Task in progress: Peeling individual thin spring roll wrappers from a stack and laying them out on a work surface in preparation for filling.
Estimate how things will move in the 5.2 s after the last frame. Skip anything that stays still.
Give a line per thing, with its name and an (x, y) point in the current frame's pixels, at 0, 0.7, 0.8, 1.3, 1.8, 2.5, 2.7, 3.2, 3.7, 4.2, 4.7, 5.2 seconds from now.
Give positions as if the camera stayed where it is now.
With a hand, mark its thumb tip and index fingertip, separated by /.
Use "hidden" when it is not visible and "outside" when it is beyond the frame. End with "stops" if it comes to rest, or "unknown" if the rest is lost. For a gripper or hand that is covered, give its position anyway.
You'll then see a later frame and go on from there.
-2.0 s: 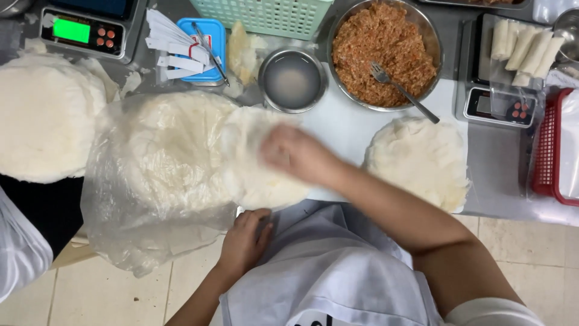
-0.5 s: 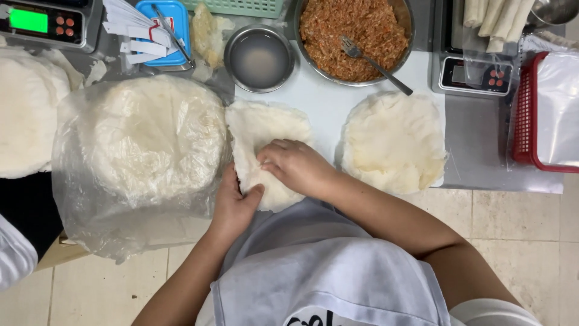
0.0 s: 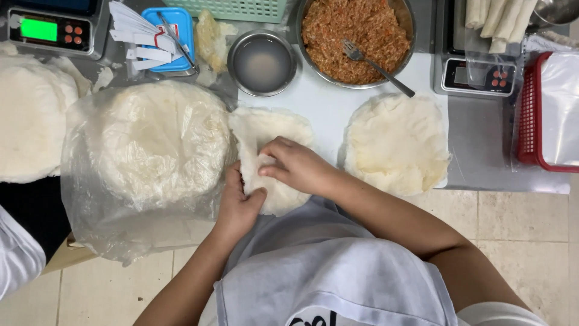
small stack of spring roll wrappers: (271, 160) (276, 165) (273, 164) (275, 162) (278, 162) (287, 167) (290, 162) (266, 161) (277, 154) (275, 154) (276, 152) (279, 146)
thin spring roll wrapper: hidden hidden hidden hidden hidden (284, 159) (303, 149) (417, 122) (408, 142) (396, 146) stops
left hand: (261, 189)/(248, 162) (255, 178)/(241, 153) (255, 179)/(235, 151) (271, 174)/(237, 169) (260, 169)/(253, 175) (262, 153)/(256, 157) (255, 154)/(248, 158) (237, 148)/(230, 153) (248, 149)/(242, 153) (254, 159)/(243, 151) (249, 161)/(248, 142) (254, 165)/(237, 141)
right hand: (263, 167)/(265, 156) (268, 163)/(271, 154) (270, 161)/(273, 156) (264, 165)/(265, 162) (264, 155)/(266, 153) (285, 141)/(293, 142) (332, 112)/(337, 122) (463, 106)/(456, 121) (468, 121)/(455, 127) (416, 117)/(429, 104) (316, 171)/(315, 154) (283, 198)/(279, 178)

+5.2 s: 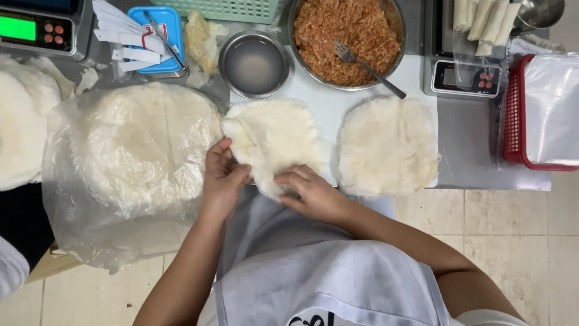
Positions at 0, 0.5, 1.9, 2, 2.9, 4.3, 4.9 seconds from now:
small stack of spring roll wrappers: (274, 148) (275, 145) (270, 154) (270, 155) (277, 162) (296, 151) (276, 153)
thin spring roll wrapper: hidden hidden hidden hidden (281, 158) (329, 135) (399, 145)
left hand: (249, 167)/(232, 142) (275, 184)/(224, 140) (267, 181)/(227, 133) (267, 180)/(228, 133) (265, 175)/(252, 131) (265, 180)/(239, 137) (255, 168)/(236, 133)
right hand: (279, 200)/(275, 180) (286, 177)/(282, 182) (270, 178)/(266, 168) (273, 169)/(269, 163) (280, 173)/(284, 153) (373, 102)/(381, 103) (451, 110)/(447, 114)

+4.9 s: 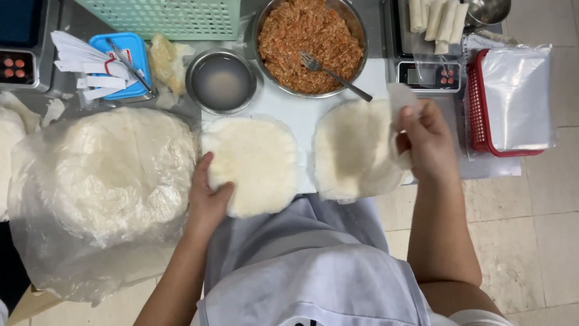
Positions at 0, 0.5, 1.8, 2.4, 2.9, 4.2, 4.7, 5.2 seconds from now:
small stack of spring roll wrappers: (250, 166) (248, 167) (250, 164) (248, 163) (241, 165) (258, 176) (263, 179) (249, 172)
left hand: (229, 183)/(207, 150) (231, 184)/(209, 152) (245, 199)/(200, 159) (242, 198)/(202, 158) (237, 204)/(195, 163) (235, 188)/(228, 167) (239, 177)/(238, 166) (224, 179)/(231, 174)
right hand: (410, 110)/(408, 113) (400, 117)/(404, 121) (255, 189)/(252, 188) (253, 191)/(251, 176) (261, 168)/(259, 162) (257, 168)/(258, 164) (249, 172)/(253, 176) (231, 178)/(242, 155)

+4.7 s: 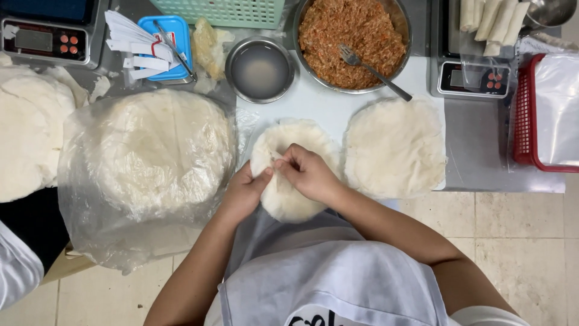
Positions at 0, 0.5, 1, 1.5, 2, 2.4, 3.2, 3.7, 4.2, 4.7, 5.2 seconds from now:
small stack of spring roll wrappers: (293, 170) (282, 162) (276, 169) (275, 185) (271, 171) (257, 171) (190, 134) (141, 145) stops
thin torn spring roll wrapper: hidden hidden hidden hidden (282, 153) (277, 162) (319, 143) (292, 164) (371, 166) (399, 155) (394, 150)
left hand: (271, 166)/(270, 156) (259, 167)/(264, 163) (248, 173)/(247, 153) (266, 188)/(260, 158) (259, 183)/(261, 165) (233, 172)/(235, 161) (154, 176)/(125, 163) (304, 192)/(287, 148) (370, 148)/(369, 142) (373, 178)/(379, 178) (370, 199)/(382, 184)
right hand: (281, 163)/(285, 166) (265, 166)/(276, 145) (287, 158)/(292, 152) (267, 183)/(264, 175) (270, 159)/(285, 137) (293, 153)/(294, 148) (344, 129)/(350, 132) (297, 177)/(291, 168) (404, 168)/(409, 151) (437, 193)/(437, 184) (380, 150)/(394, 128)

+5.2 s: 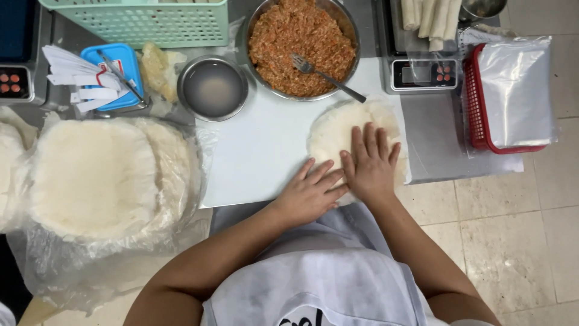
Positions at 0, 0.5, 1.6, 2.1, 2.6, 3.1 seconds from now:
small stack of spring roll wrappers: (93, 179) (93, 179) (151, 201) (247, 172) (251, 171) (253, 172)
left hand: (340, 203)/(349, 187) (335, 212)/(348, 186) (124, 206)/(110, 202) (220, 189)/(213, 175) (241, 213)/(229, 182) (243, 209)/(229, 184)
right hand: (344, 153)/(355, 130) (393, 147)/(388, 142) (282, 202)/(287, 150) (255, 194)/(248, 185) (238, 202)/(234, 179) (244, 197)/(244, 177)

